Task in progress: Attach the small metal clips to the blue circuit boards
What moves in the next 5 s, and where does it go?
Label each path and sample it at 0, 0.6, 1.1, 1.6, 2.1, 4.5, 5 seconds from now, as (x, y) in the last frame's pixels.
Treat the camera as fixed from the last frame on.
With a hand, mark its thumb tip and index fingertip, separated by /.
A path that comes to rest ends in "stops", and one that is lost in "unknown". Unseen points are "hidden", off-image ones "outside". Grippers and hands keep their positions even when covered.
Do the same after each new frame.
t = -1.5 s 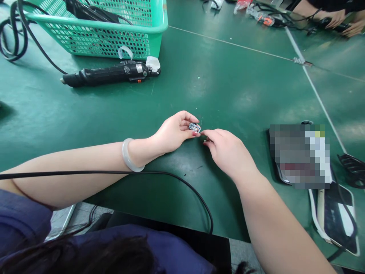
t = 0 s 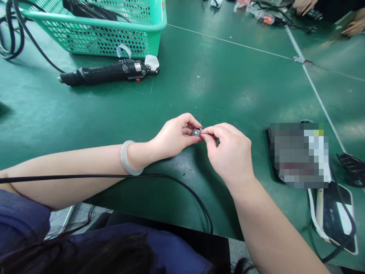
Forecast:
small blue circuit board: (196, 132) (198, 131) (195, 129) (192, 125) (191, 125) (190, 132) (190, 132)
small rectangular metal clip: (198, 132) (198, 131) (196, 130) (193, 125) (192, 126) (190, 132) (190, 132)
left hand: (203, 140)/(198, 130) (203, 138)/(198, 127) (201, 137)/(197, 126) (201, 133)/(196, 121) (199, 136)/(197, 124) unknown
right hand: (207, 133)/(201, 137) (208, 135)/(204, 130) (202, 134)/(199, 129) (202, 130)/(198, 125) (199, 133)/(195, 129) unknown

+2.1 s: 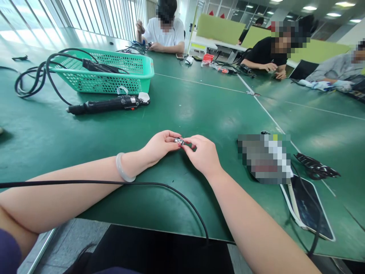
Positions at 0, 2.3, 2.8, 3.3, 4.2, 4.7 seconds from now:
small blue circuit board: (179, 142) (179, 148) (179, 148) (179, 148) (173, 145) (155, 138)

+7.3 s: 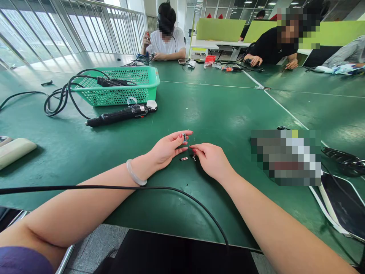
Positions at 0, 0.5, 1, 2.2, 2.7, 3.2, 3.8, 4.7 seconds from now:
small blue circuit board: (185, 138) (186, 142) (191, 145) stops
left hand: (186, 134)/(191, 134) (186, 147)/(192, 137) (195, 154)/(198, 140) (194, 150)/(197, 141) (196, 153)/(200, 141) (196, 150)/(199, 140) (194, 151)/(199, 139) (195, 148)/(199, 138)
right hand: (194, 149)/(187, 150) (199, 148)/(193, 148) (196, 146)/(194, 143) (194, 148)/(192, 145) (196, 145)/(194, 146) (196, 147)/(196, 152) (197, 145)/(195, 148) (196, 146)/(196, 148)

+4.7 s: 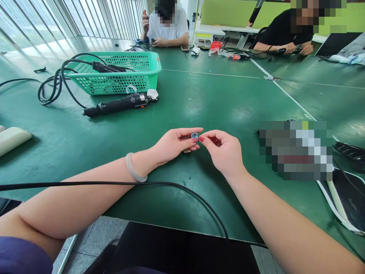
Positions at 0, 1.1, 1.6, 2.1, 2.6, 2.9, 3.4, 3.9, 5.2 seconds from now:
small blue circuit board: (194, 136) (196, 139) (195, 138) (183, 130) (192, 139) (191, 139) (180, 124) (184, 127) (194, 143)
left hand: (198, 140)/(203, 130) (201, 145)/(205, 131) (200, 143)/(204, 133) (187, 133)/(190, 128) (193, 144)/(196, 137) (194, 147)/(195, 140) (180, 126)/(180, 120) (183, 130)/(184, 123) (198, 147)/(201, 141)
right hand: (200, 137)/(199, 140) (198, 134)/(201, 140) (196, 136)/(200, 142) (197, 144)/(194, 142) (198, 139)/(195, 141) (196, 139)/(191, 141) (188, 151)/(186, 150) (199, 145)/(195, 149) (202, 140)/(196, 148)

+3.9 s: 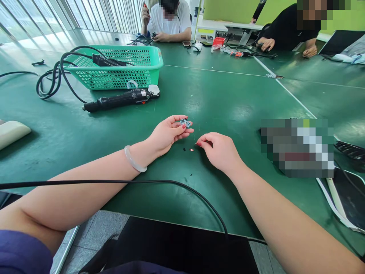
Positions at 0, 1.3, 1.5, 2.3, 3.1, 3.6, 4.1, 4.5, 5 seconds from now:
small blue circuit board: (186, 123) (196, 140) (195, 140) (189, 133) (193, 135) (198, 139) (197, 137) (191, 131) (190, 131)
small rectangular metal clip: (192, 150) hidden hidden (196, 145) (195, 147) (195, 147) (195, 147) (193, 146) (202, 146)
left hand: (185, 126)/(186, 119) (200, 143)/(203, 138) (198, 142)/(203, 139) (192, 137)/(188, 130) (195, 138)/(192, 133) (200, 137)/(196, 138) (198, 136)/(194, 135) (193, 135)/(188, 129) (193, 135)/(187, 129)
right hand: (200, 142)/(196, 146) (205, 136)/(198, 144) (204, 137)/(197, 145) (201, 145)/(199, 148) (202, 136)/(197, 136) (199, 140)/(201, 138) (201, 137)/(196, 133) (196, 147)/(196, 146) (208, 146)/(208, 154)

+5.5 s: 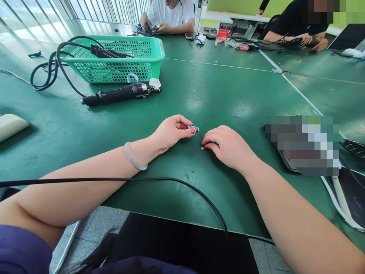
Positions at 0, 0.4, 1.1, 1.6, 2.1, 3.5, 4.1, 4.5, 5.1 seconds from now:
small blue circuit board: (193, 129) (195, 133) (196, 136) (195, 137) (195, 137) (191, 130) (156, 124) (136, 121) (137, 123)
small rectangular metal clip: (202, 148) (202, 146) (198, 136) (197, 137) (197, 137) (192, 131) (157, 127) (137, 125) (137, 127)
left hand: (197, 132)/(191, 126) (196, 138)/(193, 131) (199, 143)/(195, 135) (199, 143)/(194, 134) (199, 143)/(194, 136) (198, 132)/(201, 129) (136, 116)/(138, 115) (139, 125)/(136, 122) (141, 118)/(140, 116)
right hand: (206, 143)/(202, 148) (207, 144)/(206, 150) (204, 133)/(201, 139) (203, 135)/(201, 139) (203, 135)/(201, 140) (194, 135)/(195, 136) (207, 131)/(205, 131) (207, 134)/(204, 134) (207, 135)/(202, 135)

